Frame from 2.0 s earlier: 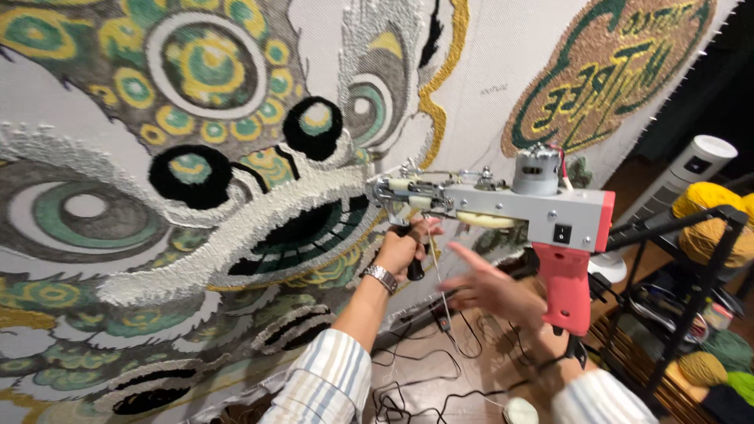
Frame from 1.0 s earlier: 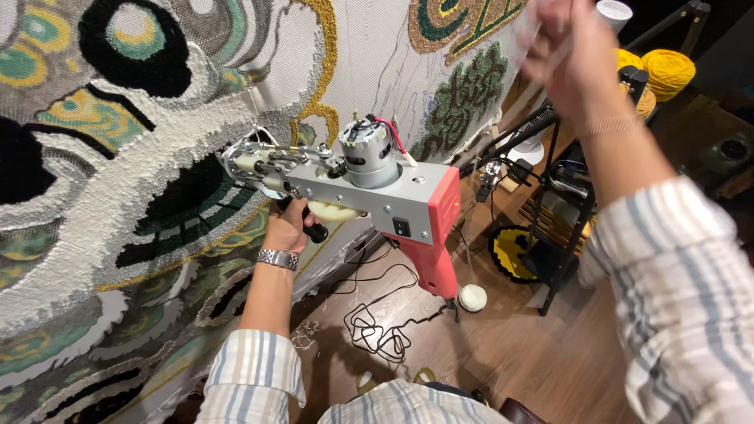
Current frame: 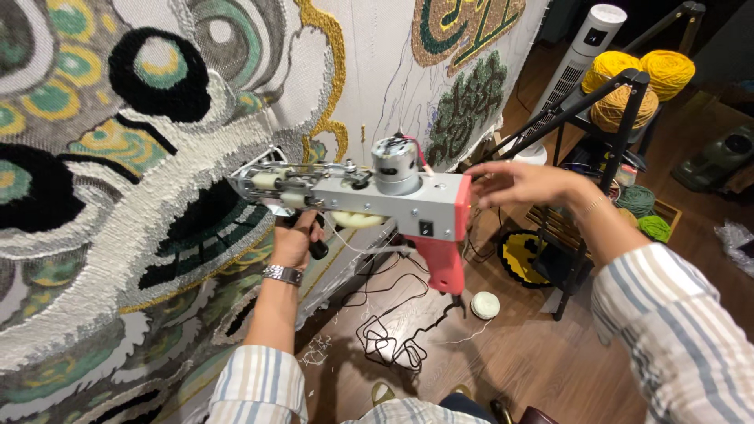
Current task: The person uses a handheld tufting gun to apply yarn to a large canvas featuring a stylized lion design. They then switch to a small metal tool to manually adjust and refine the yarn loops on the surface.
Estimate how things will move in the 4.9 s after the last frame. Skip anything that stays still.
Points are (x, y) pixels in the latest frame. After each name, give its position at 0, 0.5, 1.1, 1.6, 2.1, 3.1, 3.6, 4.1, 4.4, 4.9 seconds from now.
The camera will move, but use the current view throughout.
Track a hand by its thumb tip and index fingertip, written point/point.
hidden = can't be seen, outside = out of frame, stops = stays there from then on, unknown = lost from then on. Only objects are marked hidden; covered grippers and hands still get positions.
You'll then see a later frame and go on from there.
gray and pink tufting gun: (383, 203) (459, 180) (456, 180) (437, 185) (420, 180) (392, 182) (364, 200) (363, 197) (362, 195) (364, 190)
white yarn strand: (368, 250) (365, 259) (372, 252) (354, 255) (343, 253) (334, 253) (327, 256) (341, 250) (339, 248) (331, 256)
left hand: (315, 210)/(312, 210) (367, 195)/(368, 196) (366, 208)/(371, 202) (351, 194)/(356, 191) (341, 189)/(342, 190) (319, 179)/(321, 191) (287, 184)/(274, 198) (283, 180)/(271, 197) (283, 175)/(270, 197) (279, 166)/(264, 183)
right hand: (487, 203)/(469, 177) (486, 202)/(472, 209) (489, 204)/(475, 210) (456, 210)/(451, 212) (437, 204)/(431, 216) (396, 213)/(403, 217) (358, 243)/(369, 250) (357, 239)/(366, 250) (356, 237)/(366, 248) (358, 233)/(368, 246)

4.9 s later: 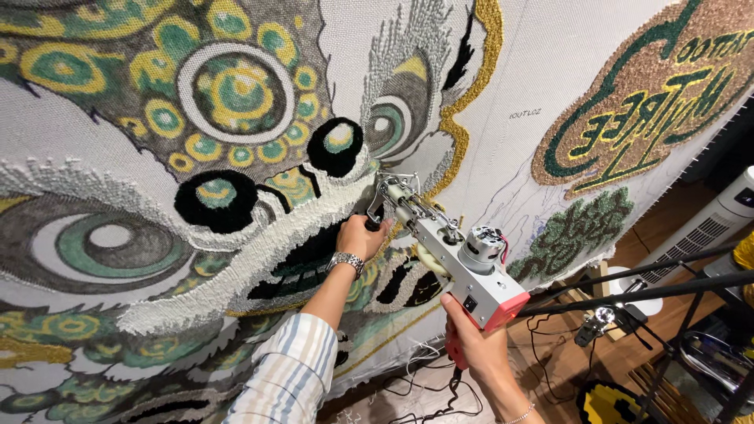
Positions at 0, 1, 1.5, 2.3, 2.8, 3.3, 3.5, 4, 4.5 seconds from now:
gray and pink tufting gun: (459, 264) (474, 268) (540, 275) (518, 279) (511, 271) (466, 259) (457, 262) (462, 262) (466, 254)
white yarn strand: (409, 312) (416, 313) (431, 315) (417, 336) (408, 333) (413, 316) (407, 316) (413, 318) (428, 310)
left hand: (391, 222)/(373, 231) (412, 232)/(407, 227) (447, 248)/(439, 258) (426, 272)/(428, 274) (423, 271)/(414, 271) (407, 242)/(402, 248) (395, 236)/(392, 243) (395, 230)/(396, 233) (403, 217)/(394, 229)
right hand: (448, 300)/(452, 315) (466, 307)/(470, 313) (552, 323)/(546, 322) (524, 324)/(509, 328) (515, 314)/(499, 319) (467, 299)/(472, 306) (451, 300)/(457, 310) (456, 296)/(462, 308) (459, 292)/(464, 300)

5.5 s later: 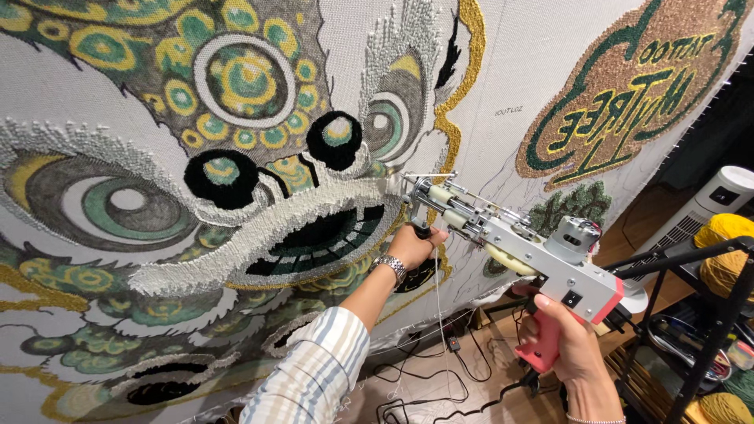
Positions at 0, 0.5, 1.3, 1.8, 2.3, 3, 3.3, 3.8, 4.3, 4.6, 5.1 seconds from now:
gray and pink tufting gun: (536, 258) (509, 259) (488, 252) (457, 245) (454, 246) (454, 241) (454, 235) (474, 240) (530, 249) (539, 254) (579, 257)
white yarn strand: (438, 300) (420, 312) (411, 307) (404, 296) (405, 293) (431, 271) (440, 263) (455, 280) (472, 295) (467, 295) (486, 314)
left hand: (445, 236)/(439, 239) (431, 249)/(431, 256) (412, 248)/(418, 251) (409, 229)/(405, 236) (407, 231)/(403, 234) (404, 213)/(399, 222) (407, 208)/(402, 214) (420, 220)/(413, 221) (455, 235)/(447, 233) (463, 245)/(453, 240) (485, 248)/(492, 253)
right hand: (540, 300)/(523, 291) (511, 297)/(496, 300) (483, 285)/(471, 290) (448, 274)/(451, 281) (441, 273)/(446, 280) (443, 266)/(444, 275) (443, 263)/(447, 270) (467, 273)/(472, 275) (533, 287)/(521, 282) (551, 296)/(533, 294) (558, 295)/(533, 272)

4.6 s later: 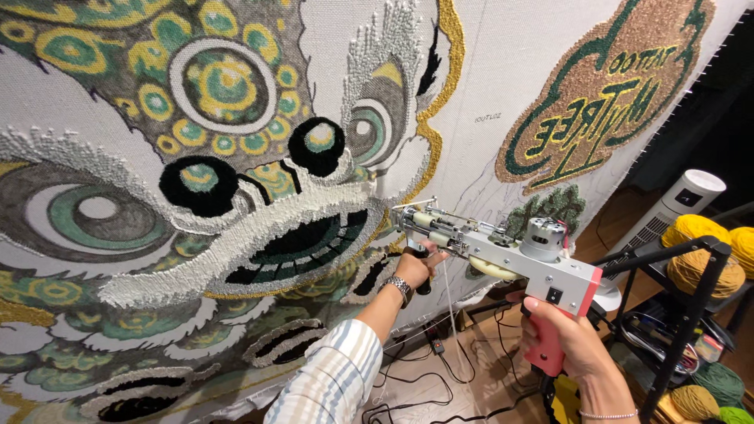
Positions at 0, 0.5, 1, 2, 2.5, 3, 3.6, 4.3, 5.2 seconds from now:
gray and pink tufting gun: (518, 261) (556, 263) (511, 244) (469, 274) (457, 280) (501, 277) (521, 274) (496, 269) (481, 263)
white yarn strand: (450, 304) (469, 323) (489, 313) (573, 225) (596, 284) (432, 315) (425, 311) (402, 314) (397, 312)
left hand: (445, 254)/(435, 250) (466, 257)/(474, 261) (434, 239)/(425, 237) (407, 245)/(407, 245) (400, 260)/(398, 257) (425, 264)/(421, 258) (437, 258)/(438, 260) (421, 255)/(417, 256) (411, 251)/(406, 254)
right hand: (530, 302)/(514, 301) (537, 302)/(513, 279) (590, 417)/outside (605, 175)/(605, 201) (624, 282)/(630, 298) (562, 342)/(541, 314) (531, 306)/(515, 310) (496, 297)/(491, 300) (480, 289)/(476, 294)

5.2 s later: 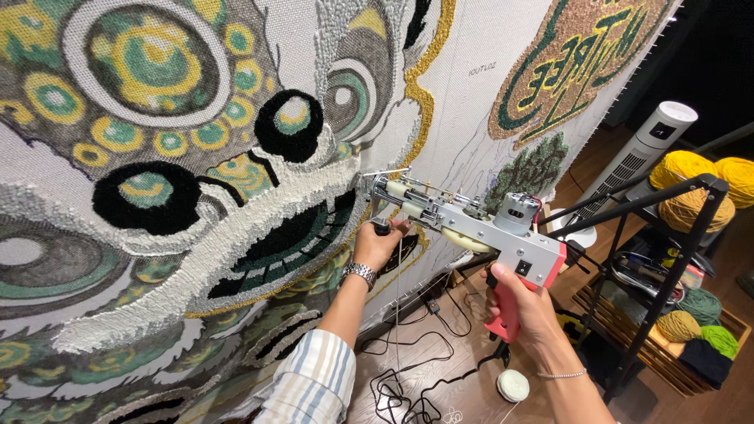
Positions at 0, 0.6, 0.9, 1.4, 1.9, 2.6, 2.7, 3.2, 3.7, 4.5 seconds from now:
gray and pink tufting gun: (489, 234) (444, 230) (431, 235) (438, 235) (442, 231) (463, 227) (474, 222) (524, 229) (520, 243) (495, 238)
white yarn strand: (398, 294) (382, 287) (374, 286) (392, 292) (397, 277) (406, 269) (401, 274) (418, 290) (428, 303) (408, 300)
left hand: (407, 226)/(401, 229) (381, 211)/(378, 214) (374, 208)/(369, 220) (373, 204)/(368, 212) (374, 199)/(367, 208) (394, 205)/(388, 195) (401, 207)/(393, 197) (427, 221)/(423, 226) (428, 233)/(425, 242) (407, 241)/(405, 246)
right hand: (496, 268)/(490, 272) (448, 269)/(454, 268) (435, 276)/(441, 280) (439, 271)/(446, 288) (441, 270)/(448, 286) (470, 267)/(472, 271) (485, 265)/(485, 267) (547, 276)/(534, 267) (541, 290)/(532, 289) (511, 280)/(498, 281)

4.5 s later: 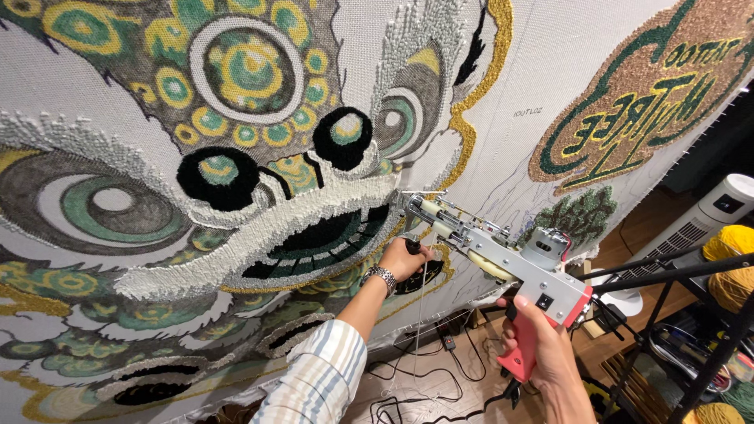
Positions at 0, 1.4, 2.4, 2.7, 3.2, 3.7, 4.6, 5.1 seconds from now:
gray and pink tufting gun: (512, 263) (464, 250) (472, 244) (492, 244) (545, 245) (570, 263) (553, 288) (575, 296)
white yarn strand: (422, 309) (419, 289) (444, 284) (434, 287) (449, 293) (450, 319) (447, 354) (466, 368)
left hand: (430, 254)/(427, 258) (407, 215)/(402, 220) (413, 208)/(407, 217) (430, 220)/(423, 213) (453, 224)/(452, 226) (460, 249)/(460, 250) (446, 289)/(448, 283) (471, 300)/(464, 293)
right hand: (520, 300)/(509, 301) (456, 280)/(456, 288) (463, 275)/(462, 283) (487, 279)/(486, 281) (557, 287)/(544, 286) (592, 307)/(563, 306) (596, 330)/(559, 344) (616, 338)/(579, 350)

